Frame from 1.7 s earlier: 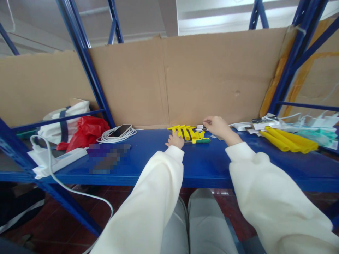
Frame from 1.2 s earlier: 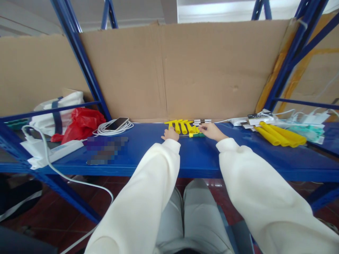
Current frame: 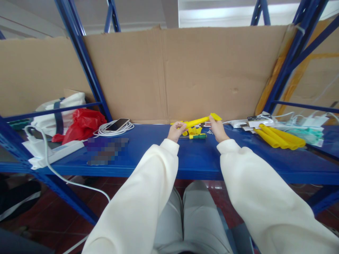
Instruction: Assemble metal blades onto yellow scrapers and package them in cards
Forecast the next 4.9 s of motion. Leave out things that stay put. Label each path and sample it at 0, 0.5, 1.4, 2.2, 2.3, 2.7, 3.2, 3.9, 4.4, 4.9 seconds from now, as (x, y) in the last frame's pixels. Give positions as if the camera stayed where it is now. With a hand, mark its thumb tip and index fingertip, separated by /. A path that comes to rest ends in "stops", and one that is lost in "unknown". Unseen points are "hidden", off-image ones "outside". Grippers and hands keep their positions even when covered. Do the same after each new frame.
yellow scraper handle: (198, 121) (202, 126) (191, 130) (191, 136) (191, 136) (191, 136) (191, 136) (187, 134) stops
metal blade: hidden hidden hidden (213, 131) (213, 131) (213, 130) (210, 124) (193, 131) stops
left hand: (187, 121)/(181, 124) (193, 136)/(192, 129) (189, 135)/(190, 130) (192, 138)/(191, 134) (192, 138)/(191, 134) (193, 139)/(191, 134) (192, 139)/(192, 135) (189, 135)/(188, 130) stops
right hand: (207, 116)/(206, 116) (209, 115)/(208, 115) (193, 126)/(192, 129) (213, 134)/(217, 133) (213, 133)/(217, 132) (214, 132)/(218, 132) (215, 125)/(212, 125) (196, 135)/(199, 137) stops

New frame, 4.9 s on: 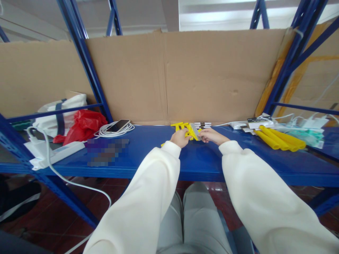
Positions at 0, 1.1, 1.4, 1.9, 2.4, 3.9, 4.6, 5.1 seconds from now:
left hand: (190, 136)/(188, 132) (189, 137)/(195, 131) (189, 137)/(194, 131) (188, 138)/(197, 130) (188, 137)/(196, 133) (191, 137)/(195, 133) (189, 136)/(192, 130) (188, 137)/(193, 132)
right hand: (196, 136)/(199, 137) (191, 135)/(197, 137) (191, 135)/(197, 137) (194, 136)/(198, 138) (194, 130)/(199, 134) (205, 133)/(205, 134) (203, 134)/(199, 135) (199, 135)/(198, 134)

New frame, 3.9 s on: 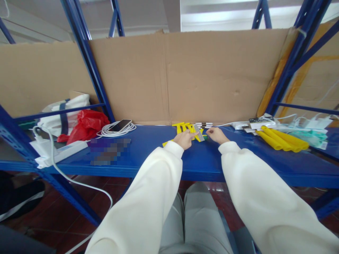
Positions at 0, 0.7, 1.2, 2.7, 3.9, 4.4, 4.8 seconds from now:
yellow clamp plate: hidden hidden (202, 132) (204, 125) (198, 131) (197, 134) (197, 134)
right hand: (206, 133)/(206, 135) (204, 134)/(201, 135) (200, 136)/(199, 134) (203, 126)/(203, 127) (194, 131)/(200, 132) (193, 133)/(200, 131) (193, 134)/(197, 132)

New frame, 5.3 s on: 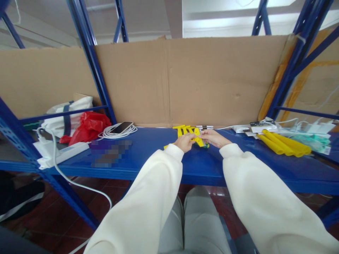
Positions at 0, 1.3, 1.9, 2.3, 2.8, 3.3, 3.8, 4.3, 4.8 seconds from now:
small silver screw: hidden hidden hidden hidden hidden (209, 139) (208, 140) (201, 134) (200, 137)
right hand: (195, 137)/(200, 136) (197, 133)/(202, 135) (201, 128)/(205, 133) (215, 138)/(210, 137) (212, 138)/(207, 139) (210, 139)/(208, 140) (209, 141)/(208, 143) (199, 134)/(201, 135) (199, 135)/(200, 136)

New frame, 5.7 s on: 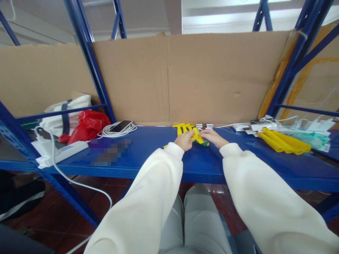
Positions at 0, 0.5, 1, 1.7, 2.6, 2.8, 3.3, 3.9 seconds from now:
yellow scraper handle: (191, 138) (191, 138) (190, 137) (192, 139) (192, 139) (192, 139) (193, 131) (186, 144)
yellow clamp plate: (198, 136) (197, 137) (197, 133) (199, 135) (199, 136) (199, 136) (197, 128) (186, 125)
small silver screw: hidden hidden hidden hidden hidden (212, 135) (202, 126) (202, 129)
left hand: (192, 140)/(195, 135) (190, 141)/(194, 133) (190, 138)/(194, 130) (193, 142)/(196, 136) (193, 142)/(196, 136) (193, 142)/(196, 136) (197, 132)/(201, 126) (190, 127)/(188, 128)
right hand: (197, 135)/(199, 137) (195, 137)/(197, 138) (210, 131)/(208, 132) (217, 138)/(213, 137) (217, 138)/(212, 137) (216, 137)/(210, 137) (203, 128)/(201, 127) (202, 130)/(201, 129)

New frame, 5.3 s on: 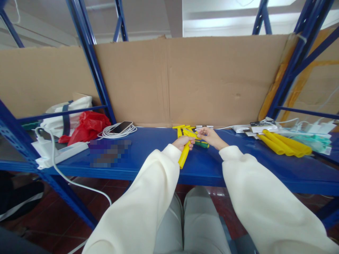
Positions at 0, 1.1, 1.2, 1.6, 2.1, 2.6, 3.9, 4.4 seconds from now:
green and yellow screwdriver: (202, 145) (202, 145) (202, 145) (202, 145) (202, 145) (202, 145) (202, 145) (199, 135)
left hand: (194, 139)/(195, 137) (195, 138)/(196, 137) (195, 138)/(196, 137) (196, 138)/(196, 137) (196, 138)/(196, 137) (197, 137)/(197, 136) (192, 135)/(193, 132) (189, 135)/(188, 133)

